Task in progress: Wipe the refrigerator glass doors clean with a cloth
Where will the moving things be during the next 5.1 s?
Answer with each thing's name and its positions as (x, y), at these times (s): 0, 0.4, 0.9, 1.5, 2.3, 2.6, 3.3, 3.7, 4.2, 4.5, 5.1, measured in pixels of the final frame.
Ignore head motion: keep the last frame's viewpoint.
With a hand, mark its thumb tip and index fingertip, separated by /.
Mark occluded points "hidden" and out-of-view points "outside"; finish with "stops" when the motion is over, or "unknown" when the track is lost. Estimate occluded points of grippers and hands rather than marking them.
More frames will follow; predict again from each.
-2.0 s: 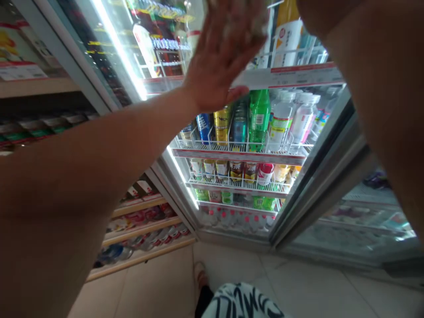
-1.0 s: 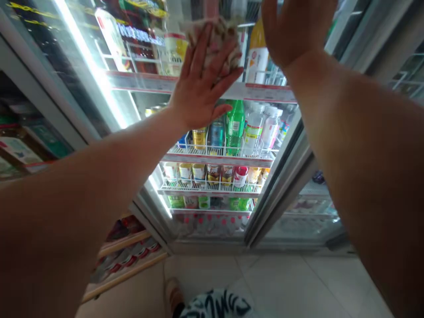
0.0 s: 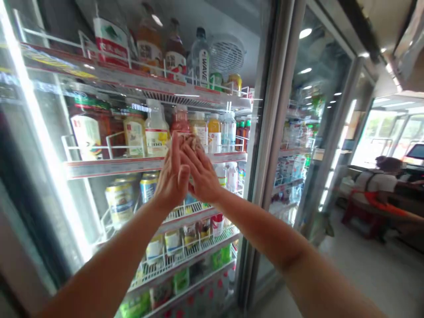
beige patterned cleaning cloth: (190, 147) (195, 172) (221, 163) (205, 179) (220, 160) (213, 183) (207, 158) (222, 139) (193, 180) (204, 160) (218, 152)
left hand: (190, 170)/(177, 134) (154, 175)/(146, 150) (152, 181)/(140, 160) (151, 182)/(141, 160) (155, 182)/(152, 159) (154, 182)/(150, 159) (154, 182)/(148, 160) (154, 182)/(148, 160) (157, 182)/(147, 159) stops
right hand: (183, 175)/(178, 156) (192, 193)/(185, 180) (214, 177)/(214, 161) (201, 193)/(196, 177) (218, 179)/(207, 170) (221, 191)/(209, 188) (208, 179)/(196, 170) (217, 161)/(209, 148) (204, 196)/(186, 195) (206, 181)/(194, 170) (213, 174)/(205, 160)

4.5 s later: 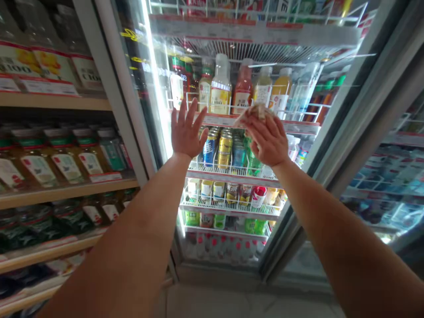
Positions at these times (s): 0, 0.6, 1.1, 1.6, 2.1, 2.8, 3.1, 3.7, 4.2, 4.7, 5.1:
beige patterned cleaning cloth: (256, 116) (274, 107) (255, 115) (262, 113) (263, 113) (255, 121) (250, 122) (265, 116) (264, 117) (252, 123) (246, 138)
right hand: (252, 141)/(242, 126) (261, 134)/(256, 115) (252, 140)/(243, 121) (255, 138)/(247, 121) (257, 138)/(250, 118) (252, 143)/(243, 127) (251, 143)/(242, 127) (258, 139)/(252, 120) (258, 139)/(253, 119) (250, 144)/(240, 130) (245, 149)/(238, 134)

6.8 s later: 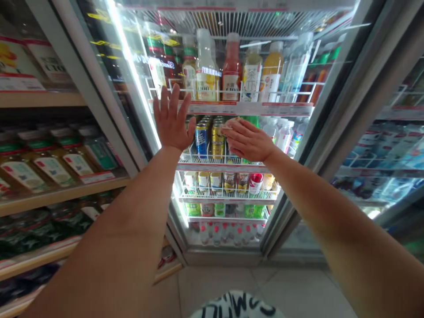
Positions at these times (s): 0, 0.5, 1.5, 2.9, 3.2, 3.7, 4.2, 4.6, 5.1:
beige patterned cleaning cloth: (233, 129) (236, 128) (236, 125) (233, 126) (251, 111) (248, 114) (237, 126) (258, 146) (237, 111)
right hand: (231, 149)/(221, 141) (233, 144)/(221, 137) (233, 142)/(221, 130) (236, 142)/(222, 128) (248, 129)/(244, 106) (247, 130)/(242, 109) (239, 139)/(228, 125) (264, 152)/(253, 142) (236, 127)/(222, 109)

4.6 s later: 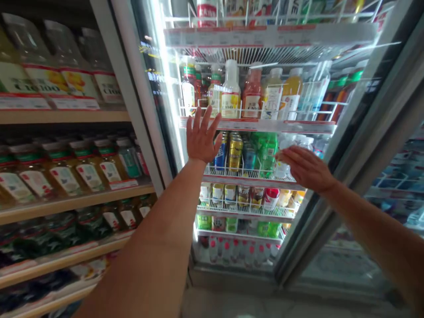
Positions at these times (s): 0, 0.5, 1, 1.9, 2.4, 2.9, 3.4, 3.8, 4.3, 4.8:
beige patterned cleaning cloth: (282, 162) (264, 128) (279, 88) (263, 111) (254, 138) (254, 135) (253, 138) (259, 118) (260, 120) (254, 139)
right hand: (287, 167)/(278, 158) (261, 143)/(250, 126) (279, 110)/(269, 88) (267, 127)/(255, 109) (261, 147)/(249, 144) (260, 146)/(248, 141) (260, 150)/(246, 144) (263, 134)/(251, 121) (265, 134)/(253, 121) (258, 151)/(245, 144)

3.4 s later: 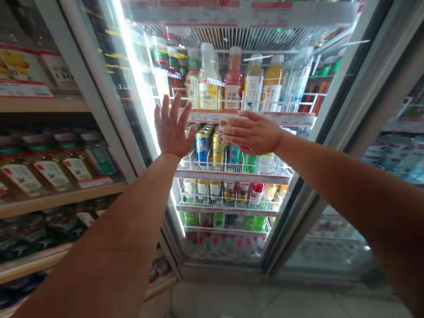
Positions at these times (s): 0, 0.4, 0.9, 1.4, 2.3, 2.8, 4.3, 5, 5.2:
beige patterned cleaning cloth: (229, 131) (233, 108) (233, 111) (229, 131) (221, 154) (235, 156) (222, 134) (208, 154) (199, 141)
right hand: (236, 143)/(221, 137) (238, 126)/(224, 111) (239, 126)/(226, 112) (234, 144)/(219, 138) (225, 164)/(211, 160) (239, 167)/(226, 162) (223, 148)/(212, 143) (210, 162)/(200, 161) (207, 148)/(196, 144)

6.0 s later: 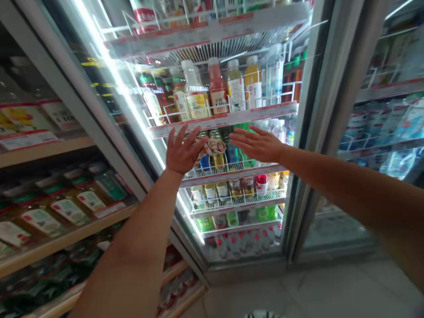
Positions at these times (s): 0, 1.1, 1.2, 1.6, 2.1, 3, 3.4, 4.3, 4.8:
beige patterned cleaning cloth: (210, 146) (223, 138) (231, 146) (224, 149) (228, 154) (226, 145) (223, 151) (202, 159) (187, 156)
left hand: (202, 149)/(207, 139) (230, 146)/(234, 135) (236, 153)/(243, 143) (228, 152)/(233, 137) (231, 156)/(237, 142) (228, 153)/(234, 138) (222, 155)/(229, 141) (205, 160)/(209, 151) (198, 160)/(199, 159)
right hand: (241, 151)/(226, 145) (249, 153)/(240, 142) (249, 153)/(240, 142) (249, 153)/(241, 142) (252, 149)/(245, 139) (257, 141)/(248, 123) stops

